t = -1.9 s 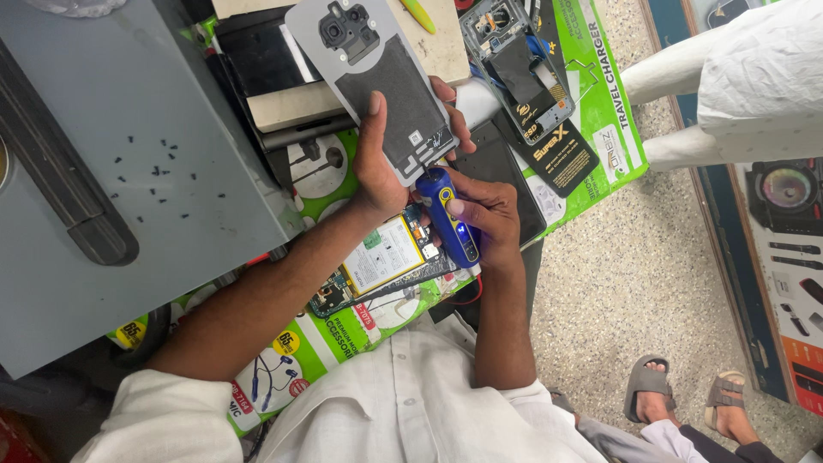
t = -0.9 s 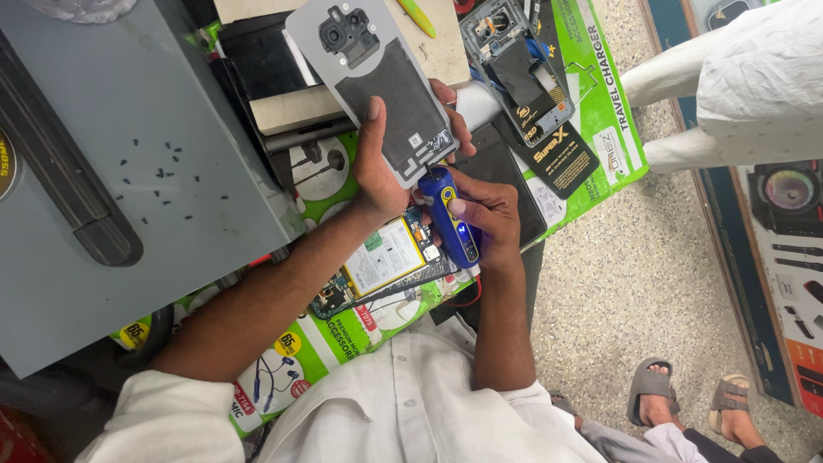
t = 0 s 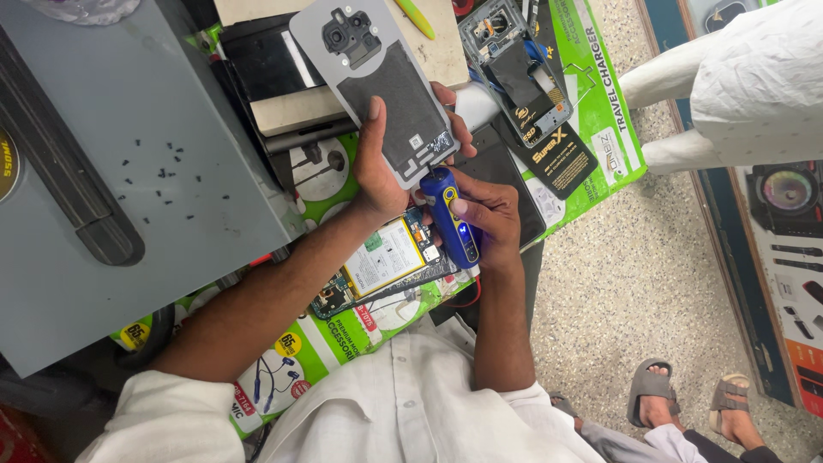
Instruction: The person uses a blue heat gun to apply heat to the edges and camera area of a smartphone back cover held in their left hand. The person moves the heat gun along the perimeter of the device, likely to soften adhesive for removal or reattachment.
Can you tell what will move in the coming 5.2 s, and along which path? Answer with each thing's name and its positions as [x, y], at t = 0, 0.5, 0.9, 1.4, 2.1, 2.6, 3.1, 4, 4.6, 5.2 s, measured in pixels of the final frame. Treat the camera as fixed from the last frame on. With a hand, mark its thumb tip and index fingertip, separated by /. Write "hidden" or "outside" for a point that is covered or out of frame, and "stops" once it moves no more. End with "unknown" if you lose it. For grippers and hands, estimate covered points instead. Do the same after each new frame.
blue handheld tool with red cable: [450, 217] [449, 217] [449, 217] [450, 216] [452, 216] [454, 214] [455, 213] [468, 210] [451, 215] [472, 206]
right hand: [459, 206]/[434, 171] [459, 205]/[431, 175] [459, 204]/[433, 170] [460, 203]/[437, 168] [464, 200]/[438, 168] [466, 198]/[439, 168] [468, 196]/[439, 168] [491, 188]/[452, 164] [463, 200]/[441, 167] [499, 184]/[462, 156]

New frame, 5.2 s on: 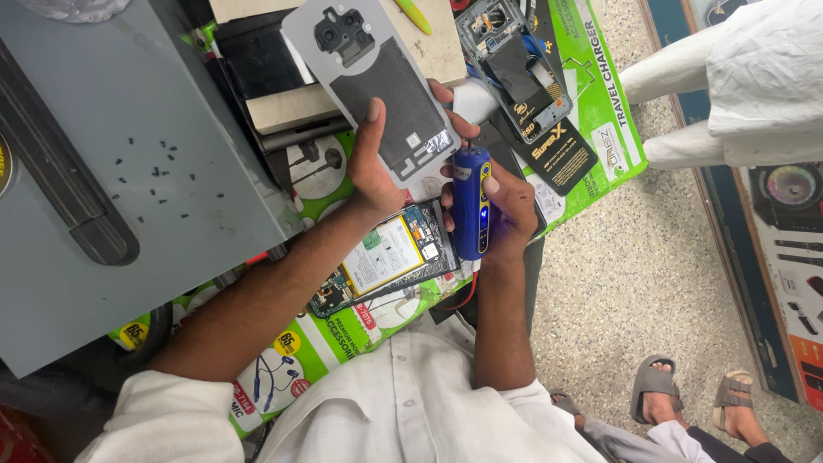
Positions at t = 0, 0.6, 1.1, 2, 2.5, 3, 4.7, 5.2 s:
smartphone back cover: [369, 85] [374, 82] [374, 80] [375, 82] [374, 82] [331, 111] [389, 170] [499, 209]
blue handheld tool with red cable: [471, 203] [459, 209] [457, 209] [463, 207] [445, 212] [487, 224] [580, 361] [526, 365]
left hand: [369, 103]/[441, 100] [375, 102]/[445, 100] [370, 98]/[445, 100] [370, 97]/[446, 101] [368, 93]/[439, 98] [338, 111]/[397, 101] [416, 167]/[374, 104] [500, 404]/[496, 365]
right hand: [497, 180]/[460, 153] [475, 193]/[447, 162] [470, 192]/[448, 157] [477, 191]/[458, 153] [453, 201]/[439, 162] [529, 195]/[491, 155] [618, 338]/[600, 325] [559, 363]/[550, 304]

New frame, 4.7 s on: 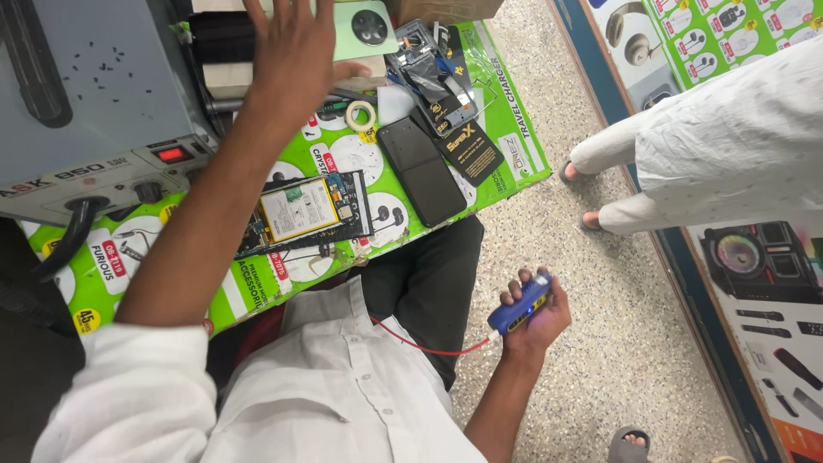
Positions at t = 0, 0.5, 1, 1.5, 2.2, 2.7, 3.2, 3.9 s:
smartphone back cover: [337, 32] [428, 54] [428, 54] hidden hidden hidden hidden hidden
blue handheld tool with red cable: [522, 304] [456, 237] [648, 205] [576, 148] [523, 67] [520, 80] stops
opened phone with exposed battery: [293, 211] [293, 211] [293, 211] [293, 211] [293, 211] [331, 211] [341, 213] [347, 218]
left hand: [369, 80]/[331, 0] [432, 282]/[434, 263] [310, 262]/[311, 249] [360, 234]/[357, 219] [298, 268]/[251, 225] [311, 276]/[258, 220] [316, 278]/[257, 213] [315, 277]/[247, 219]
right hand: [556, 278]/[540, 269] [482, 213]/[476, 170] [688, 181]/[641, 139] [558, 119]/[572, 89] [520, 46]/[532, 5] [532, 87]/[550, 50] [397, 224]/[383, 194] [362, 263]/[347, 209]

